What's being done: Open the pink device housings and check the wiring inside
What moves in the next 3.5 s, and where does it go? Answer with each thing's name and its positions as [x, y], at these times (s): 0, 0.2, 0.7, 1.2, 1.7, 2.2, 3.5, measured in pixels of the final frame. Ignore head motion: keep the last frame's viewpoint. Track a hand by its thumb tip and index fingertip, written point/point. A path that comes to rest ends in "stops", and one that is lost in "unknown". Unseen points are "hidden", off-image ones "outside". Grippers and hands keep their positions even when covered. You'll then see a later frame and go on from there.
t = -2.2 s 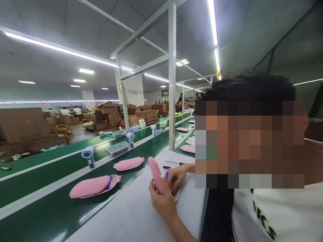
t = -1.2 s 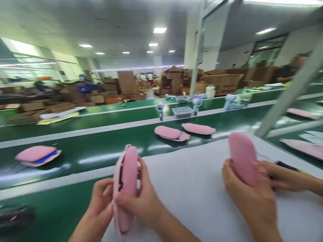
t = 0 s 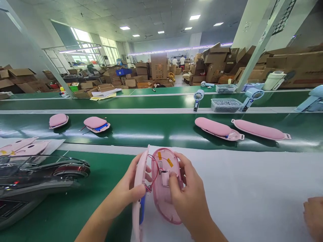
pink oval device housing: [155, 190] [154, 191] [147, 194] [152, 197] [156, 198] [158, 198] [162, 193]
left hand: [145, 184]/[146, 155] [139, 181]/[147, 156] [139, 167]/[152, 173] [141, 180]/[159, 172] [143, 189]/[156, 163] [146, 206]/[160, 161] [150, 196]/[160, 161]
right hand: [174, 174]/[171, 155] [174, 174]/[171, 155] [166, 188]/[152, 182] [163, 177]/[158, 177] [165, 174]/[167, 189] [163, 189]/[164, 201] [170, 175]/[169, 189]

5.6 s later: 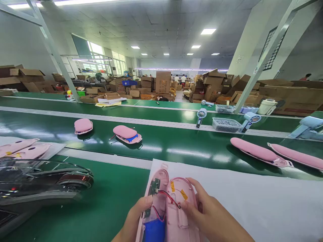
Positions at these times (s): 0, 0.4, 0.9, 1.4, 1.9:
pink oval device housing: [167, 208] [167, 208] [163, 211] [170, 205] [158, 212]
left hand: [153, 195]/[153, 201] [163, 196]/[162, 174] [153, 195]/[157, 173] [154, 204]/[167, 187] [145, 203]/[159, 178]
right hand: [184, 197]/[184, 183] [183, 186]/[183, 183] [168, 204]/[173, 177] [179, 199]/[185, 173] [173, 198]/[173, 176]

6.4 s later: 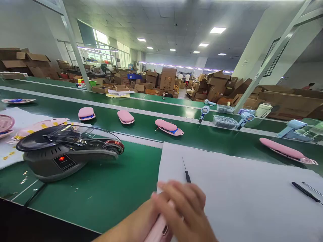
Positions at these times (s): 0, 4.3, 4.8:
pink oval device housing: [163, 227] [182, 123] [182, 123]
right hand: [159, 239]/[158, 196] [250, 178]/[250, 174] unknown

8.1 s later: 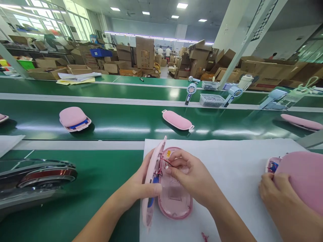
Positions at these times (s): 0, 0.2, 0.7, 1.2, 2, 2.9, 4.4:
pink oval device housing: [166, 183] [166, 184] [168, 184] [167, 186] [165, 186] [171, 189] [170, 192]
left hand: [162, 186]/[161, 146] [163, 190]/[162, 147] [163, 196]/[162, 148] [154, 183]/[161, 152] [153, 186]/[158, 151] [161, 206]/[162, 148] [161, 191]/[164, 150]
right hand: [168, 168]/[169, 165] [168, 166]/[164, 172] [168, 162]/[176, 166] [171, 155]/[167, 160] [172, 161]/[169, 162] [167, 160]/[169, 172] [178, 155]/[172, 159]

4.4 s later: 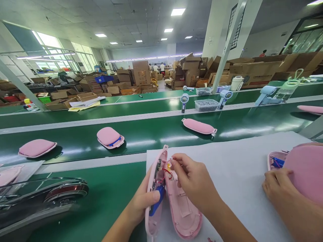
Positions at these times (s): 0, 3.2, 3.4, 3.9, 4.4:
pink oval device housing: [169, 195] [145, 172] [147, 182] stops
left hand: [159, 193]/[163, 158] [144, 164]/[139, 151] [142, 167]/[137, 152] [139, 171]/[137, 151] [145, 172]/[143, 154]
right hand: [173, 160]/[169, 165] [151, 176]/[158, 161] [152, 176]/[156, 160] [152, 181]/[152, 157] [153, 179]/[154, 156]

